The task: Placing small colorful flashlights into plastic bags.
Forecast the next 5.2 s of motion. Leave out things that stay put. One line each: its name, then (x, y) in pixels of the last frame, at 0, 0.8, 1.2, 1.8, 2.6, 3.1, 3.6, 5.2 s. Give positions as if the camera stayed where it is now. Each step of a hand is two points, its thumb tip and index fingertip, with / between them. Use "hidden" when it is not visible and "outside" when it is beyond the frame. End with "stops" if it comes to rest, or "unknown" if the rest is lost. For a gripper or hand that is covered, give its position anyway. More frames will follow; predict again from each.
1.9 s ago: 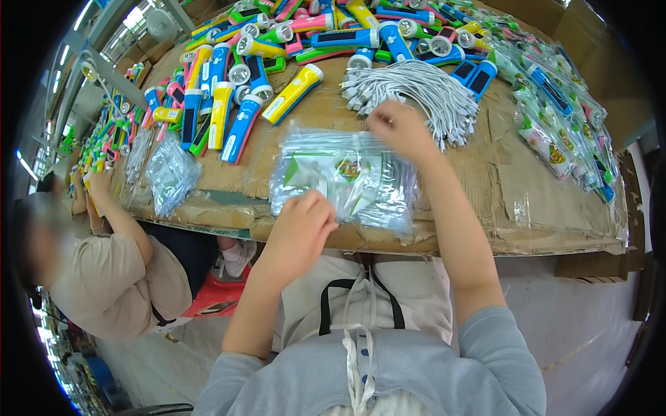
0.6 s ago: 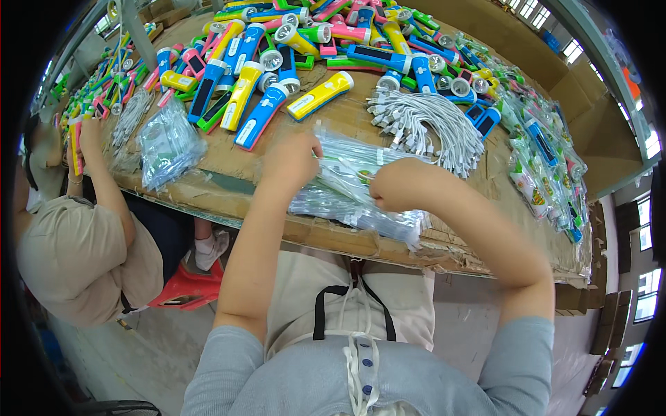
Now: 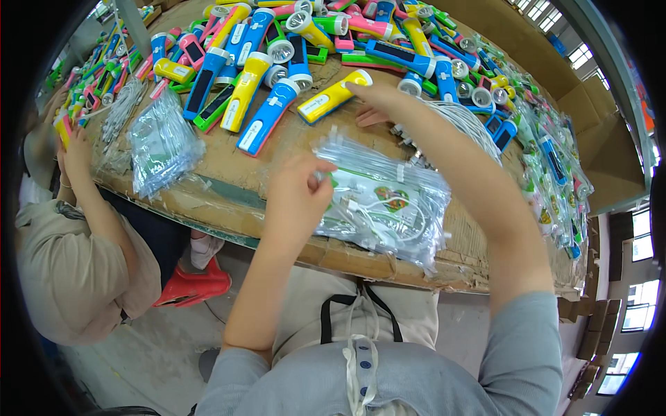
yellow and blue flashlight: (334, 96) (389, 213) (392, 212) (425, 217) (544, 229) stops
clear printed plastic bag: (383, 200) (393, 202) (401, 215) (430, 214) (544, 230) stops
white USB cable: (385, 224) (371, 226) hidden hidden hidden hidden hidden hidden
left hand: (322, 181)/(327, 170) (344, 165)/(343, 144) (317, 141)/(321, 125) (443, 220)/(448, 206) (364, 172)/(364, 166) (377, 181)/(381, 171) (382, 176)/(385, 174) (354, 195)/(341, 180)
right hand: (343, 85)/(355, 103) (401, 236)/(390, 193) (435, 228)/(439, 220) (454, 216)/(470, 203) (554, 238)/(558, 237) (402, 189)/(406, 180) (435, 205)/(439, 199) (486, 111)/(485, 107)

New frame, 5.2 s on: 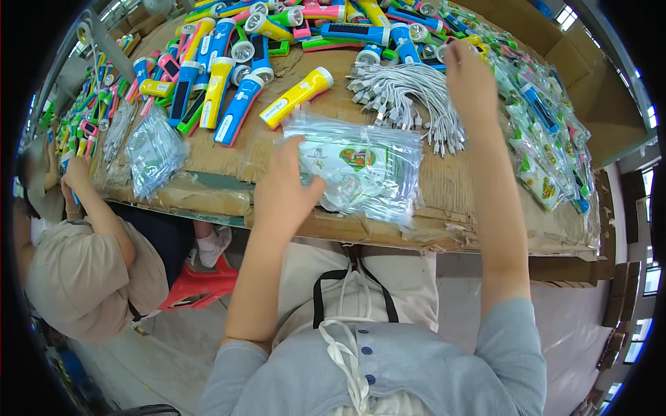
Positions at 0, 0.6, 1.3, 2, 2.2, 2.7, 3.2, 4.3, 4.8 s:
yellow and pink flashlight: (297, 97) (297, 97) (305, 100) (336, 59) (352, 72) (347, 146) (372, 162) (365, 156) (354, 159)
clear printed plastic bag: (349, 166) (338, 155) (344, 157) (349, 158) (356, 160) (361, 149) (362, 164) (364, 150) (350, 155)
white USB cable: (450, 68) (330, 166) (331, 166) (337, 168) (345, 168) (352, 177) (359, 187) hidden hidden
left hand: (318, 164)/(303, 152) (282, 149)/(278, 140) (309, 146)/(307, 150) (307, 142)/(307, 139) (311, 137)/(310, 134) (316, 124)/(325, 125) (317, 148)/(318, 142) (322, 127)/(322, 127) (301, 121)/(302, 117)
right hand: (444, 63)/(444, 61) (356, 171)/(360, 171) (320, 77)/(318, 70) (337, 24)/outside (389, 5)/outside (340, 164)/(331, 108) (343, 119)/(342, 109) (335, 148)/(332, 142) (391, 168)/(379, 157)

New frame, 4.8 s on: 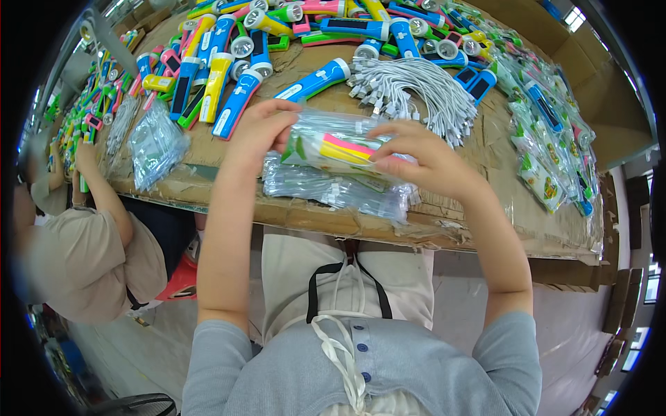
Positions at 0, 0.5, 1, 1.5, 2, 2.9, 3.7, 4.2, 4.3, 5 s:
yellow and pink flashlight: (349, 152) (361, 140) (378, 148) (340, 120) (356, 136) (370, 132) (442, 115) (473, 171) stops
clear printed plastic bag: (343, 148) (358, 142) (365, 144) (260, 77) (290, 49) hidden hidden hidden hidden hidden
white USB cable: hidden hidden (392, 137) (341, 101) (312, 114) (312, 114) (426, 129) (443, 157) stops
left hand: (298, 114)/(299, 110) (411, 136)/(412, 122) (397, 113)/(396, 105) (211, 45)/(212, 44) (244, 41)/(254, 39) (377, 170)/(382, 133) (334, 146)/(337, 134) (347, 143)/(347, 137) (348, 144)/(348, 138) (356, 147)/(355, 143)
right hand: (384, 161)/(373, 150) (417, 137)/(429, 123) (415, 131)/(418, 121) (368, 156)/(377, 125) (334, 56)/(324, 25) (412, 81)/(408, 69) (433, 145)/(448, 132) (378, 152)/(384, 136) (360, 150)/(364, 139) (384, 149)/(386, 140)

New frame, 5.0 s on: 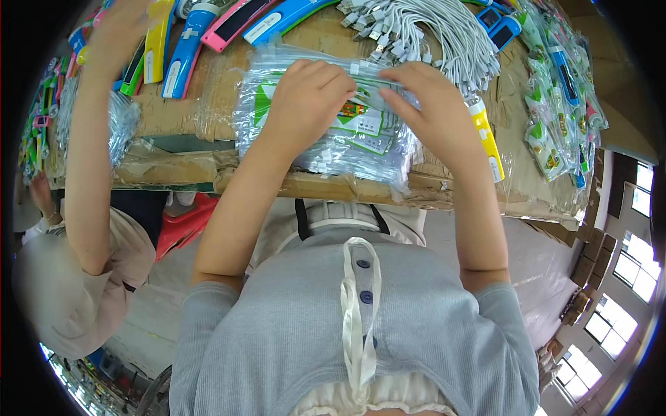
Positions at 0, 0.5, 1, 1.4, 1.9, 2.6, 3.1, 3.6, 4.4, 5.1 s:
yellow and pink flashlight: (486, 140) (486, 140) (486, 140) (472, 147) (478, 119) (325, 106) (374, 102) (399, 114) (536, 168) (536, 168)
clear printed plastic bag: (331, 109) (331, 115) (329, 123) (346, 123) (334, 120) (340, 98) (369, 117) (400, 115) (537, 170) (537, 170)
clear printed plastic bag: hidden hidden hidden hidden hidden hidden hidden (344, 119) (340, 110) (329, 107)
left hand: (348, 92)/(348, 89) (350, 108)/(355, 99) (312, 190)/(307, 182) (267, 125)/(247, 91) (265, 95)/(260, 96) (284, 82)/(280, 72) (341, 74)/(347, 45) (417, 116)/(425, 110) (326, 85)/(330, 70) (335, 97)/(331, 89)
right hand: (386, 100)/(388, 86) (370, 100)/(372, 99) (382, 86)/(386, 73) (457, 143)/(474, 121) (388, 137)/(381, 73) (352, 117)/(350, 94) (403, 97)/(411, 73) (453, 132)/(473, 129) (367, 93)/(371, 75) (368, 105)/(377, 97)

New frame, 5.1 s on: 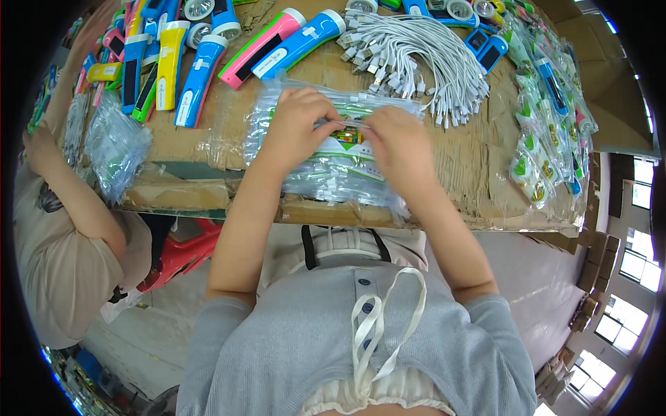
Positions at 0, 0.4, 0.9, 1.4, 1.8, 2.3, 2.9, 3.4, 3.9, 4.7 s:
blue and green flashlight: (298, 46) (298, 46) (298, 46) (298, 46) (298, 46) (298, 46) (303, 43) outside (329, 139) (422, 166)
clear printed plastic bag: (335, 137) (337, 135) (335, 135) (338, 142) (344, 143) (340, 133) (339, 144) (336, 139) (355, 142) (456, 176)
white USB cable: hidden hidden hidden hidden (440, 38) (292, 145) (361, 165) (359, 163) hidden hidden
left hand: (338, 127)/(334, 120) (342, 125)/(341, 120) (344, 125)/(341, 122) (326, 208)/(318, 203) (303, 156)/(288, 125) (279, 120)/(274, 115) (277, 120)/(274, 115) (282, 113)/(278, 111) (278, 101)/(274, 104) (422, 150)/(425, 144)
right hand: (370, 134)/(377, 126) (362, 127)/(364, 120) (357, 121)/(363, 119) (388, 60)/(393, 53) (442, 33)/(444, 32) (332, 136)/(338, 127) (330, 36)/(321, 13) outside (335, 158)/(314, 118) (468, 162)/(486, 155)

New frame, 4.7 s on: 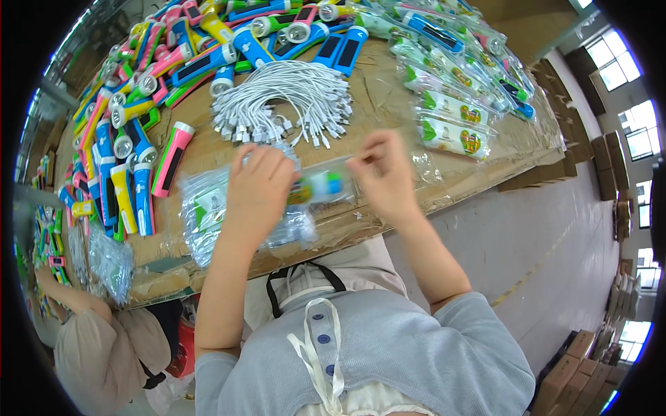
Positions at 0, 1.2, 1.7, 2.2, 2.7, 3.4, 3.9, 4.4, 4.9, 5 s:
clear printed plastic bag: (229, 213) (229, 213) (229, 213) (230, 209) (231, 205) (237, 200) (237, 201) (238, 202) (215, 205) (211, 213)
white USB cable: hidden hidden hidden hidden hidden hidden (287, 72) (239, 21) (238, 193) (242, 204)
bunch of bagged flashlights: (458, 88) (476, 43) (461, 48) stops
left hand: (296, 178)/(290, 173) (224, 214)/(219, 193) (231, 182)/(219, 168) (242, 177)/(236, 170) (240, 173)/(236, 173) (241, 176)/(237, 174) (243, 243)/(232, 240) (211, 204)/(194, 202) (180, 195)/(177, 190) (183, 197)/(180, 193)
right hand: (355, 161)/(366, 144) (439, 67)/(449, 44) (370, 62)/(376, 48) (253, 173)/(251, 165) (265, 163)/(264, 154) (247, 166)/(248, 160) (277, 81)/(281, 75) (237, 30)/(242, 24) (262, 189)/(258, 187) (242, 187)/(246, 178)

